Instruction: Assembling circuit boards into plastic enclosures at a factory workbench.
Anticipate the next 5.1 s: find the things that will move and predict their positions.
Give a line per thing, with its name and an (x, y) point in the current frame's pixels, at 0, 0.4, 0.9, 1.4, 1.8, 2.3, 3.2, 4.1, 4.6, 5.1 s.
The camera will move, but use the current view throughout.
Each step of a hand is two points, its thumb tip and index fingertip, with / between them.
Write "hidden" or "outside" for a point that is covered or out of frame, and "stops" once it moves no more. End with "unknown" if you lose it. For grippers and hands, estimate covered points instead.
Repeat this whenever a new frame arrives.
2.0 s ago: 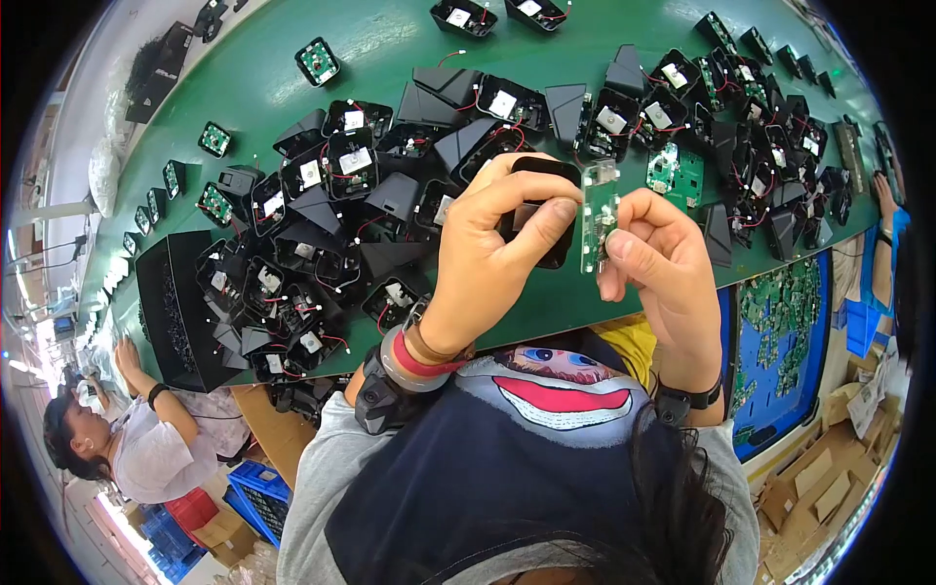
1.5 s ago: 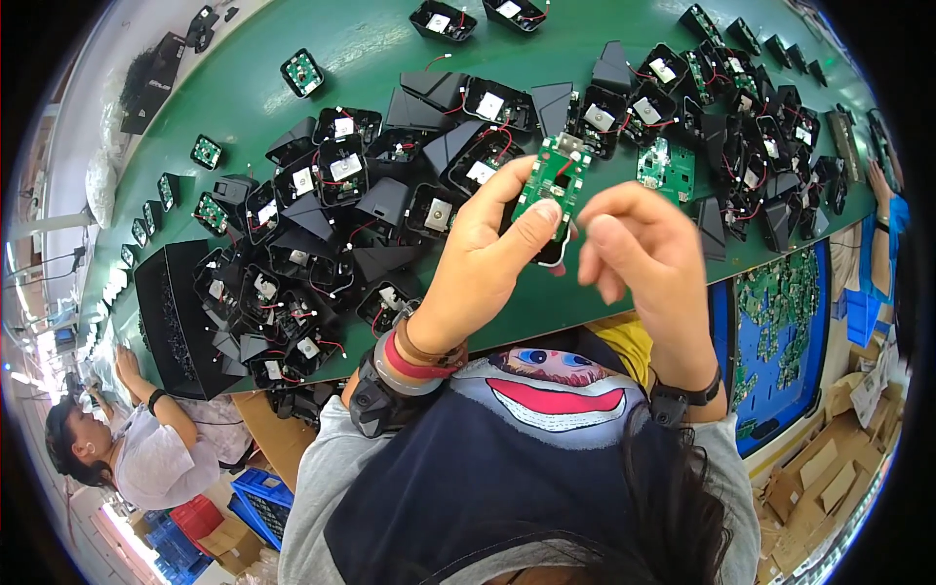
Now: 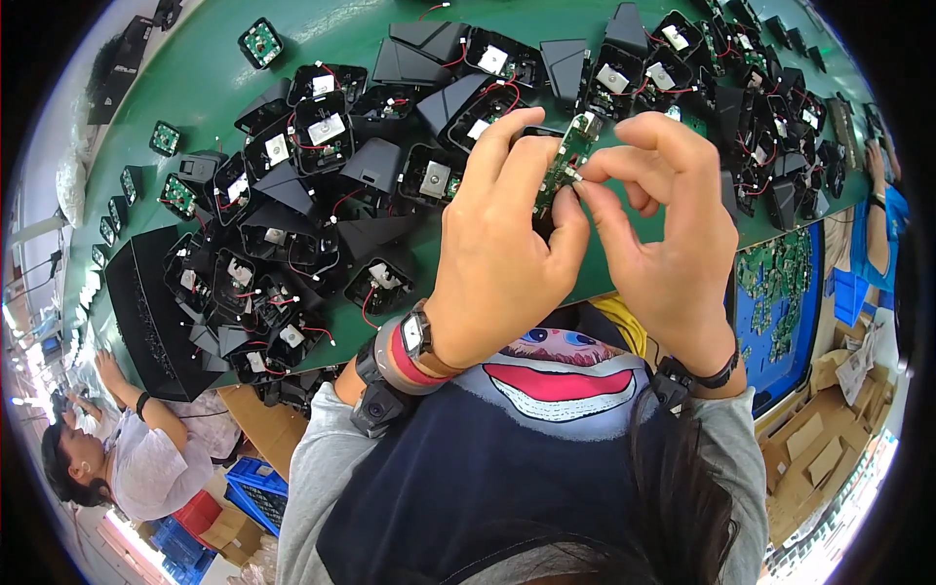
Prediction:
black plastic enclosure: (538, 183) (545, 150) (568, 204) (550, 191) (565, 161) (573, 159) (574, 155) (277, 15) (272, 18) (266, 23)
green circuit board: (566, 164) (565, 178) (590, 165) (594, 154) (576, 156) (576, 151) (579, 147) hidden hidden hidden
left hand: (558, 191)/(563, 152) (559, 200)/(561, 158) (572, 192)/(582, 169) (579, 194)/(566, 153) (567, 189)/(544, 81) (571, 177)/(547, 95) (556, 167)/(555, 86) (286, 29)/(294, 6) (331, 3)/outside (380, 19)/outside
right hand: (595, 179)/(623, 122) (589, 186)/(582, 146) (601, 179)/(603, 126) (616, 141)/(607, 118) (579, 142)/(585, 101) (573, 137)/(566, 110) (581, 170)/(576, 113) (623, 244)/(608, 222) (685, 300)/(683, 282) (661, 187)/(676, 171)

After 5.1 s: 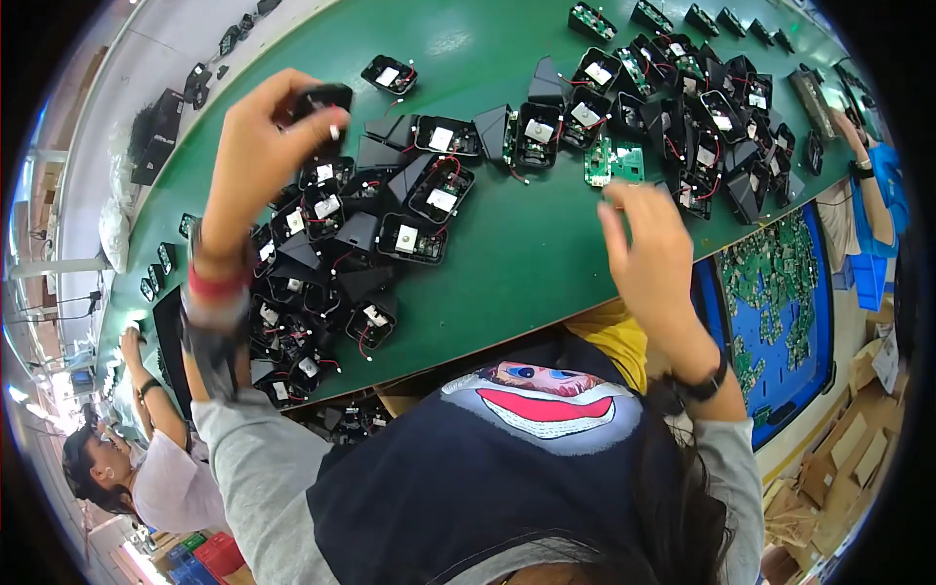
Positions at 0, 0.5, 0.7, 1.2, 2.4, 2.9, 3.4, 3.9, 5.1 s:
black plastic enclosure: (267, 145) (252, 167) stops
black plastic enclosure: (319, 111) (457, 214) (477, 223) (462, 212) (464, 222) (451, 218) (462, 228) (450, 220) (427, 167)
green circuit board: (598, 161) (603, 177) (585, 179) (471, 209) (459, 202) (465, 209) (464, 209) (475, 213) (477, 129)
left hand: (349, 125)/(338, 108) (454, 182)/(464, 155) (473, 188)/(491, 185) (469, 205)/(473, 185) (476, 225)/(465, 164) (471, 229)/(461, 174) (478, 232)/(471, 182) (473, 235)/(481, 179) (447, 191)/(463, 133)
right hand: (600, 214)/(609, 196) (618, 184)/(624, 144) (594, 183)/(592, 124) (498, 189)/(502, 179) (472, 208)/(470, 196) (492, 215)/(489, 200) (492, 216)/(478, 210) (513, 239)/(506, 233) (485, 177)/(479, 161)

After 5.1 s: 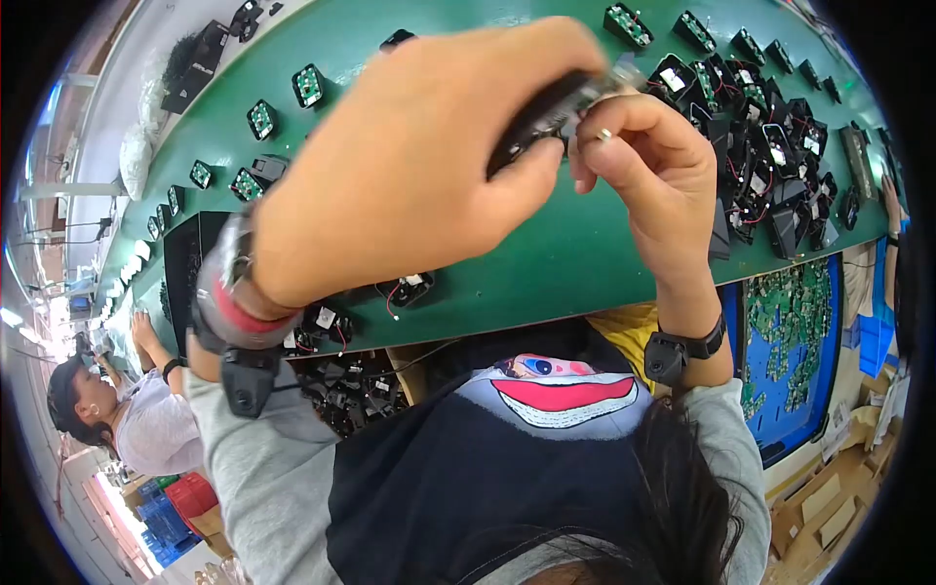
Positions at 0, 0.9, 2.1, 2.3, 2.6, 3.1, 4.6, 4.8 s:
black plastic enclosure: (538, 121) (515, 173) (485, 171) (485, 169) (495, 174) (513, 175) (542, 172) (540, 168)
green circuit board: (582, 99) (520, 151) (492, 145) (498, 149) (505, 159) (506, 148) (548, 166) (557, 164)
left hand: (545, 152)/(575, 99) (531, 205)/(529, 131) (507, 191)/(520, 130) (507, 190)/(520, 131) (514, 195)/(531, 140) (525, 198)/(531, 145) (562, 196)/(556, 139) (566, 198)/(563, 133)
right hand: (583, 148)/(575, 131) (559, 170)/(561, 159) (550, 161)/(548, 150) (550, 161)/(544, 153) (559, 164)/(543, 153) (568, 166)/(556, 156) (567, 162)/(573, 142) (579, 160)/(578, 142)

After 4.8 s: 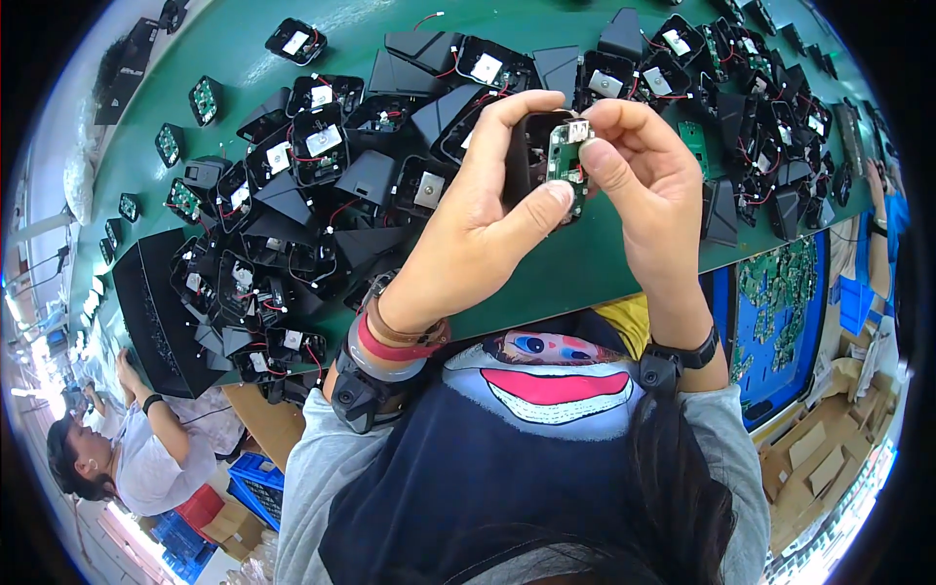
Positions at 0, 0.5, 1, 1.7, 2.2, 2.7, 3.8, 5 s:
black plastic enclosure: (541, 168) (532, 166) (390, 70) (270, 50) stops
green circuit board: (566, 165) (533, 158) (420, 97) (270, 49) stops
black plastic enclosure: (295, 41) (295, 41) (292, 47) (290, 51) (295, 180) (555, 215) (511, 179) (521, 217)
green circuit board: hidden (680, 196) (680, 196) (680, 196) (682, 186) (655, 184) (573, 166) (566, 185)
left hand: (567, 196)/(558, 108) (529, 174)/(535, 85) (394, 89)/(390, 53) (293, 64)/(301, 19) (293, 125)/(320, 95) (537, 169)/(574, 127) (532, 165)/(551, 132) (544, 172)/(561, 140)
right hand: (583, 146)/(577, 120) (548, 178)/(527, 135) (619, 235)/(602, 211) (654, 243)/(681, 210) (644, 220)/(680, 188) (682, 201)/(672, 184) (620, 170)/(614, 148) (617, 195)/(613, 180)

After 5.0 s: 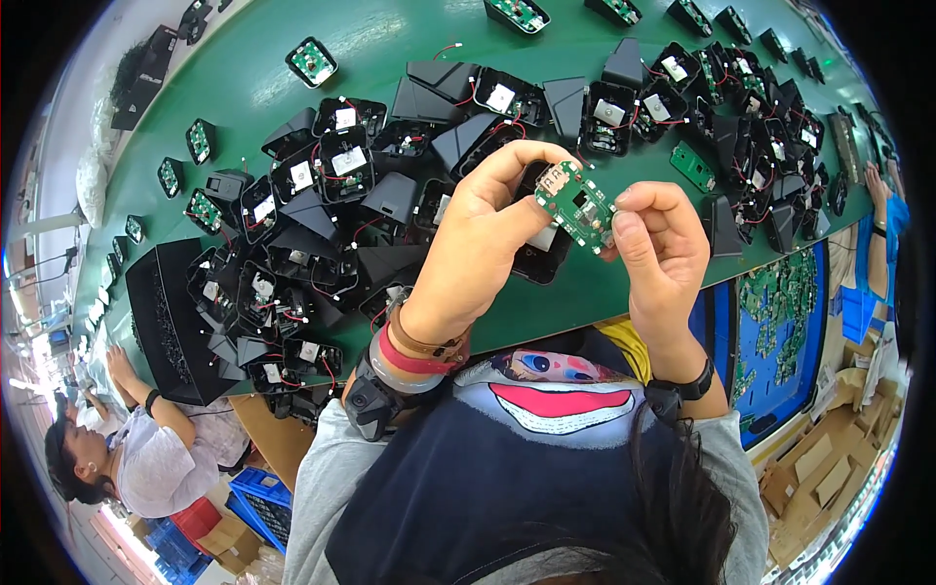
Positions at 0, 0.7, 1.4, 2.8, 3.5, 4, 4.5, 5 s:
black plastic enclosure: (538, 234) (566, 235) (577, 243) (574, 242) (572, 226) (570, 233) (595, 235) (582, 198)
green circuit board: (576, 206) (567, 201) (590, 211) (596, 213) (601, 208) (606, 226) (628, 217) (625, 203)
left hand: (556, 195)/(571, 165) (585, 226)/(590, 172) (579, 252)/(595, 183) (589, 239)/(600, 165) (608, 233)/(601, 161) (601, 249)/(606, 177) (617, 246)/(589, 143) (610, 230)/(577, 128)
right hand: (621, 215)/(618, 201) (609, 220)/(605, 202) (595, 224)/(602, 212) (616, 225)/(619, 209) (620, 224)/(656, 176) (611, 232)/(620, 163) (613, 239)/(623, 164) (620, 207)/(612, 187)

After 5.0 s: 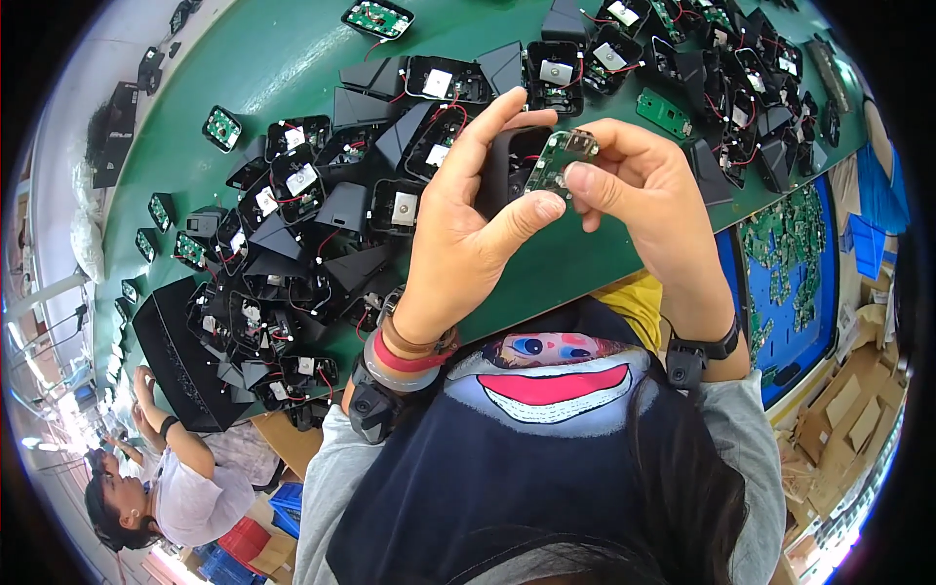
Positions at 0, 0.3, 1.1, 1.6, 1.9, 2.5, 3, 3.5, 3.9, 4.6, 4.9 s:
black plastic enclosure: (515, 173) (527, 174) (514, 192) (412, 261) (258, 96) (245, 103) (235, 108) stops
green circuit board: (557, 170) (557, 171) (514, 188) (449, 238) (262, 100) (246, 103) (234, 106) stops
black enclosure with circuit board: (377, 19) (377, 19) (377, 19) (377, 19) (377, 19) (351, 46) (472, 220) (510, 201) (492, 185) stops
left hand: (562, 200)/(514, 96) (574, 213)/(533, 99) (523, 189)/(535, 113) (446, 227)/(399, 170) (297, 75)/(292, 60) (367, 58)/(368, 30) (512, 196)/(521, 155) (513, 205)/(510, 111) (516, 236)/(478, 108) (526, 239)/(470, 93) (513, 239)/(466, 99)
right hand: (571, 172)/(561, 152) (566, 176)/(560, 179) (535, 199)/(520, 147) (569, 225)/(541, 172) (571, 246)/(550, 220) (595, 240)/(584, 222) (535, 200)/(511, 173) (524, 195)/(499, 171) (523, 179)/(507, 162) (530, 184)/(513, 102) (527, 183)/(506, 144)

